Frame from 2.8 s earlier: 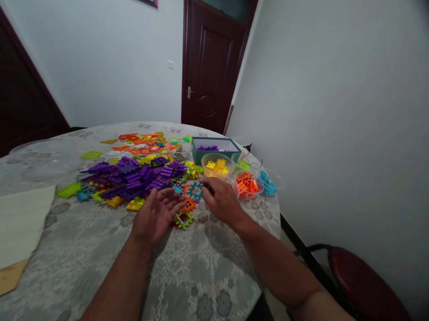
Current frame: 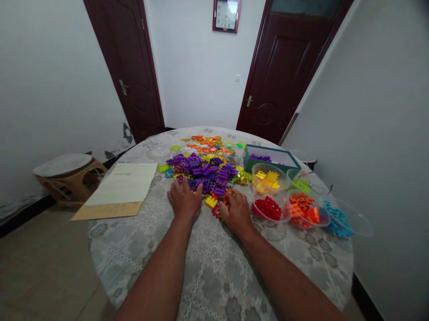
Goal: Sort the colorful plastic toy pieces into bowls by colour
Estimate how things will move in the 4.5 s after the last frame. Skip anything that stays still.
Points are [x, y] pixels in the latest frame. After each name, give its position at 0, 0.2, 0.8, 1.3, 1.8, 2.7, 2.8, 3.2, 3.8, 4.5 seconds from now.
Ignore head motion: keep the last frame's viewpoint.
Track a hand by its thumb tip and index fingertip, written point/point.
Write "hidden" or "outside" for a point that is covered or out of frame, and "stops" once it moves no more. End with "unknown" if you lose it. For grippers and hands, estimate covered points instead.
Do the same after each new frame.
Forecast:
lime green square window piece: hidden hidden hidden hidden [225, 210] [217, 219] [214, 217] [213, 216] [210, 212] [224, 202]
handful of mixed-colour toy pieces: [212, 201] [213, 201] [219, 199] [229, 197] [227, 201] [218, 202] [213, 199] stops
left hand: [200, 185]/[189, 178] [203, 188]/[193, 184] [216, 200]/[211, 192] [217, 195]/[217, 190] [215, 200]/[214, 190] [213, 192]/[212, 189] [208, 191]/[209, 188] [202, 193]/[204, 187] [201, 192]/[206, 187] [202, 191]/[203, 184]
right hand: [221, 204]/[224, 195] [217, 206]/[223, 195] [220, 206]/[219, 201] [231, 200]/[223, 197] [235, 196]/[230, 190] [223, 183]/[223, 179] [222, 182]/[223, 178] [226, 173]/[227, 169] [213, 215]/[213, 211] [227, 208]/[226, 197]

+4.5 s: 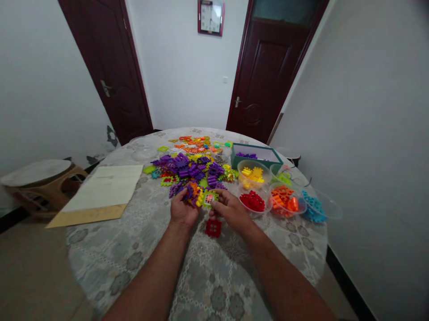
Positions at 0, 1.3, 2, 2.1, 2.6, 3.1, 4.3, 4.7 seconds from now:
handful of mixed-colour toy pieces: [194, 195] [202, 196] [204, 196] [204, 195] [207, 200] [207, 202] [213, 212] [211, 213]
orange square piece: [194, 190] [203, 191] [205, 191] [205, 191] [211, 194] [208, 195] [215, 211] [212, 206]
yellow ridged piece: [200, 200] [209, 202] [258, 172] hidden hidden hidden hidden hidden
yellow ridged piece: hidden hidden [212, 193] [213, 194] [217, 200] [216, 201] hidden hidden
left hand: [188, 189]/[189, 183] [195, 189]/[202, 184] [198, 190]/[206, 184] [198, 190]/[207, 184] [203, 193]/[212, 187] [202, 191]/[213, 187] [208, 192]/[222, 196] [211, 194]/[219, 198]
right hand: [211, 203]/[210, 194] [213, 206]/[209, 197] [265, 180]/[260, 170] [261, 182]/[254, 174] [222, 204]/[213, 193] [220, 204]/[215, 200] [224, 203]/[221, 189] [216, 209]/[214, 195]

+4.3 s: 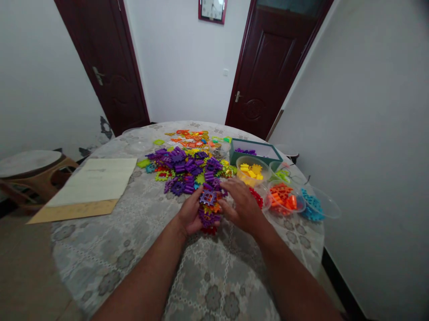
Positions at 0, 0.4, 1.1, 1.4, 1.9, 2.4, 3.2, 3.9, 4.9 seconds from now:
handful of mixed-colour toy pieces: [210, 210] [208, 211] [203, 200] [202, 198] [205, 200] [206, 198] [210, 201] [207, 201] hidden
orange square piece: [212, 209] [209, 203] [203, 194] [201, 192] [205, 195] [208, 195] [215, 198] hidden hidden
purple square lattice piece: [208, 198] [211, 198] [252, 142] hidden hidden hidden hidden hidden hidden
purple square lattice piece: hidden hidden [204, 208] [203, 206] [205, 210] [250, 148] hidden hidden hidden
lime green triangular piece: hidden hidden hidden hidden hidden [201, 201] [206, 204] [207, 201] [281, 166]
left hand: [206, 189]/[220, 194] [208, 190]/[217, 195] [194, 184]/[207, 185] [189, 182]/[204, 183] [197, 186]/[209, 187] [203, 191]/[207, 185] [209, 194]/[214, 188] [209, 198]/[215, 186] [204, 202]/[210, 184]
right hand: [222, 201]/[219, 186] [213, 207]/[211, 192] [254, 147]/[253, 140] [227, 183]/[223, 178] [212, 212]/[206, 210] [257, 154]/[254, 149] [218, 206]/[213, 192] [257, 197]/[253, 188] [285, 168]/[283, 165]

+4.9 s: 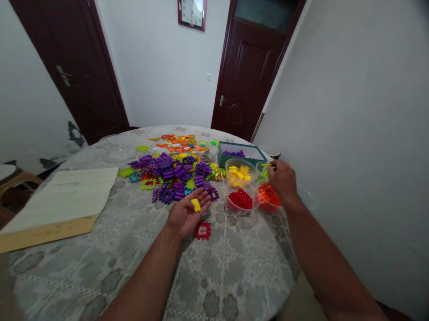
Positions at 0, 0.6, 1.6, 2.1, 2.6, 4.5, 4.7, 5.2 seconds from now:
small yellow piece: [196, 205] [204, 211] hidden hidden hidden hidden hidden hidden
handful of mostly purple toy pieces: hidden hidden [197, 192] [197, 192] [197, 192] [188, 198] [192, 198] [193, 198]
left hand: [196, 207]/[201, 189] [207, 208]/[210, 192] [179, 192]/[177, 191] [176, 192]/[174, 191] [171, 193]/[169, 190] unknown
right hand: [270, 168]/[268, 165] [205, 218]/[196, 203] unknown

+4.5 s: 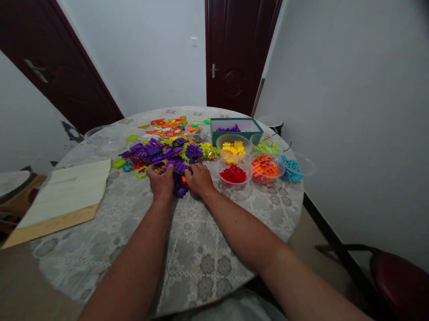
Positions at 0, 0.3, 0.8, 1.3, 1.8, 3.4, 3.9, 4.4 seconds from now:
handful of mostly purple toy pieces: [180, 180] [184, 179] [185, 179] [186, 181] [190, 177] [171, 181] [173, 181] [183, 175]
right hand: [187, 171]/[187, 169] [188, 169]/[187, 168] [192, 169]/[187, 169] [194, 166]/[188, 171] [198, 162]/[189, 166] [172, 181]/[170, 169] [168, 188]/[164, 177] [187, 166]/[189, 157]

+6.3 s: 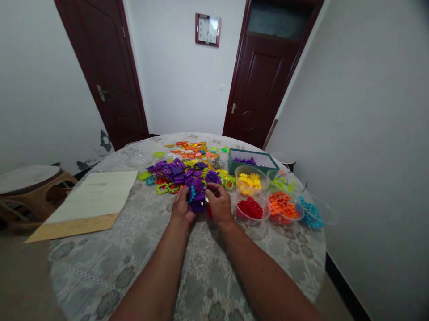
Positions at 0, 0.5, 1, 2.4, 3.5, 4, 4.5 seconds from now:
purple square lattice piece: hidden [211, 189] [239, 159] hidden hidden hidden hidden
dark purple square window piece: [198, 206] [199, 206] [217, 247] stops
purple ridged piece: hidden hidden hidden [200, 209] [207, 223] stops
purple square lattice piece: hidden hidden hidden [207, 187] [208, 188] [226, 182] hidden
right hand: [206, 190]/[207, 185] [216, 187]/[214, 182] [245, 162]/[244, 157] [206, 193]/[208, 182] [209, 190]/[208, 182] [228, 181]/[226, 176] [233, 171]/[230, 168]

